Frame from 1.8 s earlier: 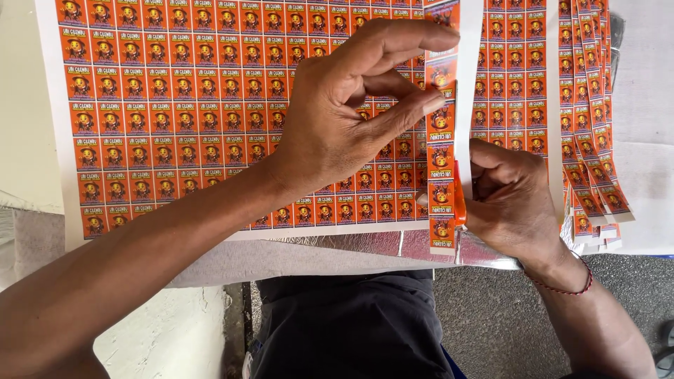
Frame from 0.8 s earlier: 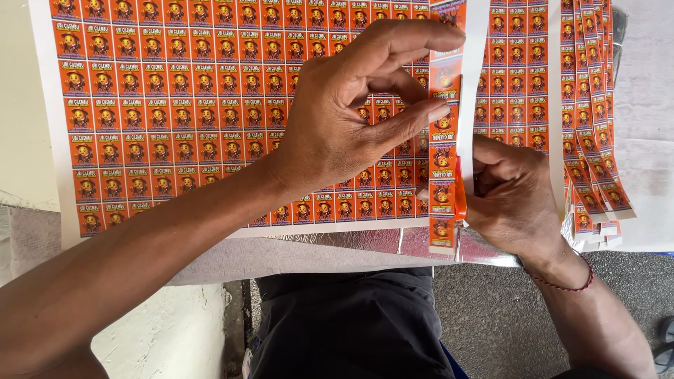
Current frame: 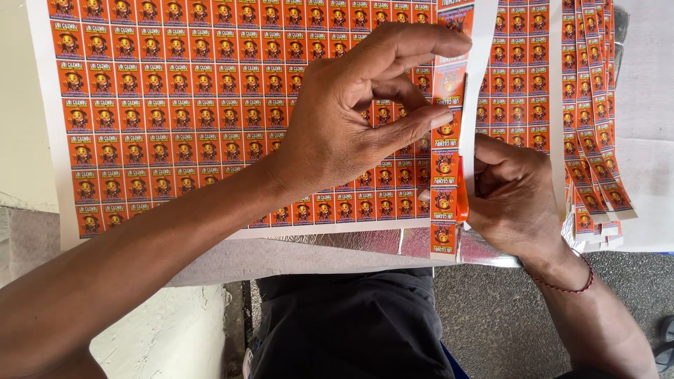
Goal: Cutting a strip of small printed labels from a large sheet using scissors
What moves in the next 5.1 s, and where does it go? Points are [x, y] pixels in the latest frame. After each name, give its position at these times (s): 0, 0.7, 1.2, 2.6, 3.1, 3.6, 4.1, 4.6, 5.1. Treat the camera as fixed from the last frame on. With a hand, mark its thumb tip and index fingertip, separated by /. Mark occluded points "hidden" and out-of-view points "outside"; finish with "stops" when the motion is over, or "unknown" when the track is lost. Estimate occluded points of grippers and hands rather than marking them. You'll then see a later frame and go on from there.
orange label strip with white margin: [447, 128] [448, 135] [448, 132] [449, 142] [449, 138] [442, 138] [446, 141] [445, 138] [446, 145]
left hand: [454, 119]/[457, 49] [459, 125]/[463, 55] [457, 123]/[464, 57] [456, 137]/[471, 73] [454, 138]/[469, 73] [443, 99]/[451, 48] [449, 109]/[460, 50] [450, 112]/[461, 54] [454, 120]/[462, 59]
right hand: [421, 196]/[428, 174] [422, 194]/[422, 160] [424, 185]/[426, 164] [425, 188]/[433, 166] [429, 183]/[440, 176] [416, 196]/[424, 170] [420, 198]/[423, 164] [420, 188]/[420, 159] [423, 192]/[423, 164]

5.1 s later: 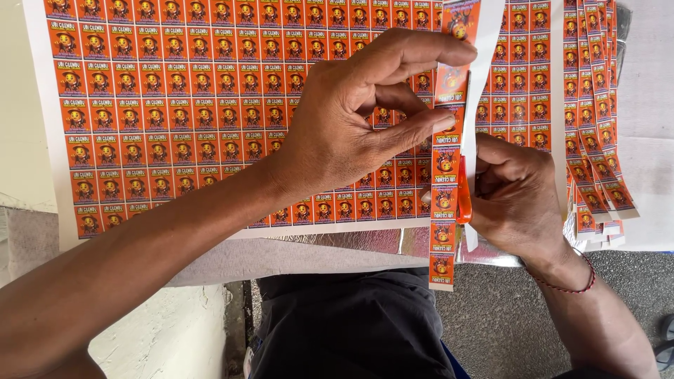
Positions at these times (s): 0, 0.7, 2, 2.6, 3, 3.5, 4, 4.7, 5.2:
left hand: [454, 119]/[463, 58] [452, 120]/[462, 60] [449, 109]/[457, 64] [453, 108]/[461, 38] [452, 111]/[464, 44] [450, 111]/[464, 46] [454, 122]/[467, 55] [441, 91]/[452, 30] [444, 97]/[456, 40]
right hand: [423, 191]/[424, 164] [424, 187]/[423, 161] [417, 197]/[422, 162] [421, 196]/[425, 172] [420, 196]/[420, 163] [417, 194]/[428, 178] [425, 188]/[435, 181] [421, 187]/[421, 166] [419, 190]/[419, 165]

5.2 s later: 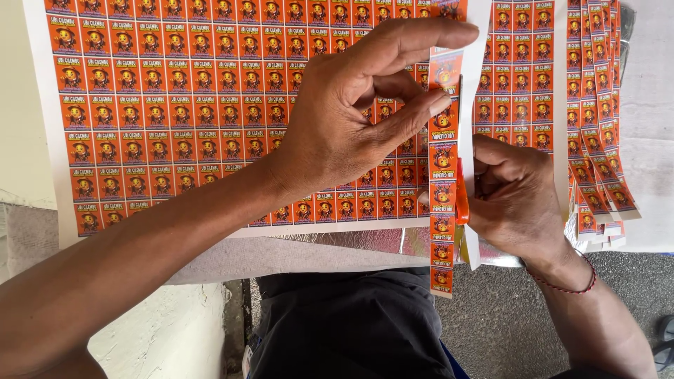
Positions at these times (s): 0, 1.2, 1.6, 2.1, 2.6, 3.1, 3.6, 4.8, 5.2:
left hand: [449, 96]/[463, 38] [453, 106]/[468, 47] [454, 106]/[471, 48] [456, 112]/[473, 53] [458, 116]/[473, 42] [457, 118]/[481, 29] [455, 116]/[480, 34] [452, 100]/[466, 28] [457, 111]/[468, 33]
right hand: [422, 190]/[422, 165] [423, 191]/[425, 165] [421, 190]/[440, 185] [422, 193]/[431, 177] [424, 191]/[429, 174] [425, 191]/[432, 169] [427, 187]/[439, 180] [422, 184]/[432, 181] [425, 190]/[439, 185]

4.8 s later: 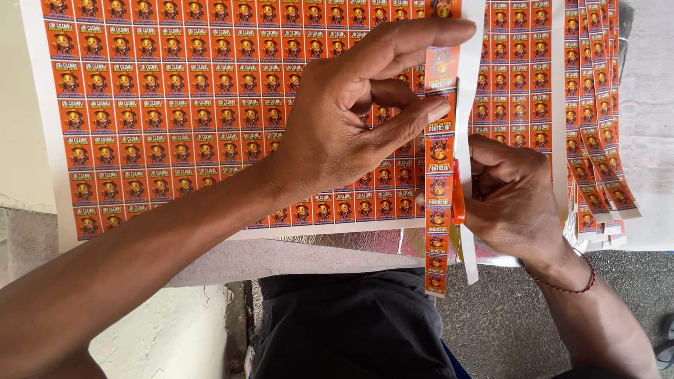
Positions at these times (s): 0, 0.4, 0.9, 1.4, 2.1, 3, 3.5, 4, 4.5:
left hand: [448, 101]/[460, 29] [452, 112]/[462, 34] [451, 120]/[466, 49] [451, 121]/[467, 47] [454, 129]/[470, 57] [447, 103]/[460, 44] [450, 107]/[462, 43] [450, 114]/[466, 49] [449, 114]/[468, 54]
right hand: [420, 185]/[430, 182] [423, 191]/[437, 186] [425, 184]/[444, 187] [420, 193]/[448, 191] [425, 182]/[442, 181] [421, 197]/[421, 170] [422, 181]/[436, 182] [421, 187]/[427, 169] [421, 189]/[426, 176]

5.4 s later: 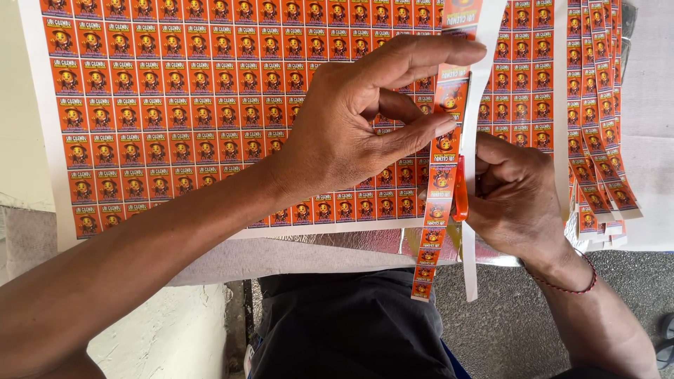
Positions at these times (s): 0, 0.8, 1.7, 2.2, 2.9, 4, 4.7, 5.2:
left hand: [456, 123]/[473, 57] [449, 100]/[462, 42] [450, 106]/[461, 45] [452, 110]/[466, 53] [453, 116]/[471, 57] [446, 96]/[459, 32] [446, 97]/[461, 35] [451, 104]/[466, 44]
right hand: [427, 185]/[437, 177] [423, 189]/[423, 168] [421, 186]/[422, 167] [421, 186]/[441, 186] [423, 188]/[438, 181] [422, 201]/[422, 174] [417, 186]/[431, 178] [417, 199]/[421, 166]

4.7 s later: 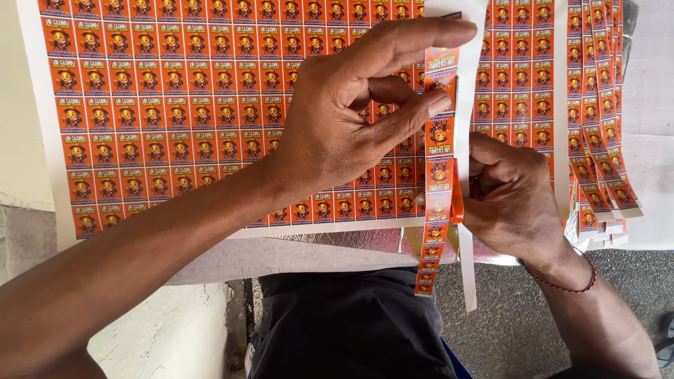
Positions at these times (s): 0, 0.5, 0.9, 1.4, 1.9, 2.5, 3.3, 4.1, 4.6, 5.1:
orange label strip with white margin: [439, 147] [441, 154] [442, 153] [441, 159] [440, 157] [436, 157] [437, 163] [438, 167] stops
left hand: [446, 96]/[461, 35] [451, 104]/[465, 44] [450, 103]/[465, 46] [451, 110]/[470, 52] [452, 111]/[469, 51] [441, 93]/[457, 36] [450, 102]/[465, 43] [450, 106]/[467, 53] [451, 113]/[474, 61] [449, 113]/[471, 62]
right hand: [417, 186]/[431, 178] [417, 199]/[421, 166] [418, 192]/[451, 193] [426, 189]/[439, 182] [421, 188]/[442, 185] [416, 191]/[418, 165] [419, 186]/[419, 167] [420, 189]/[443, 187] [424, 184]/[428, 171] [421, 189]/[436, 176]

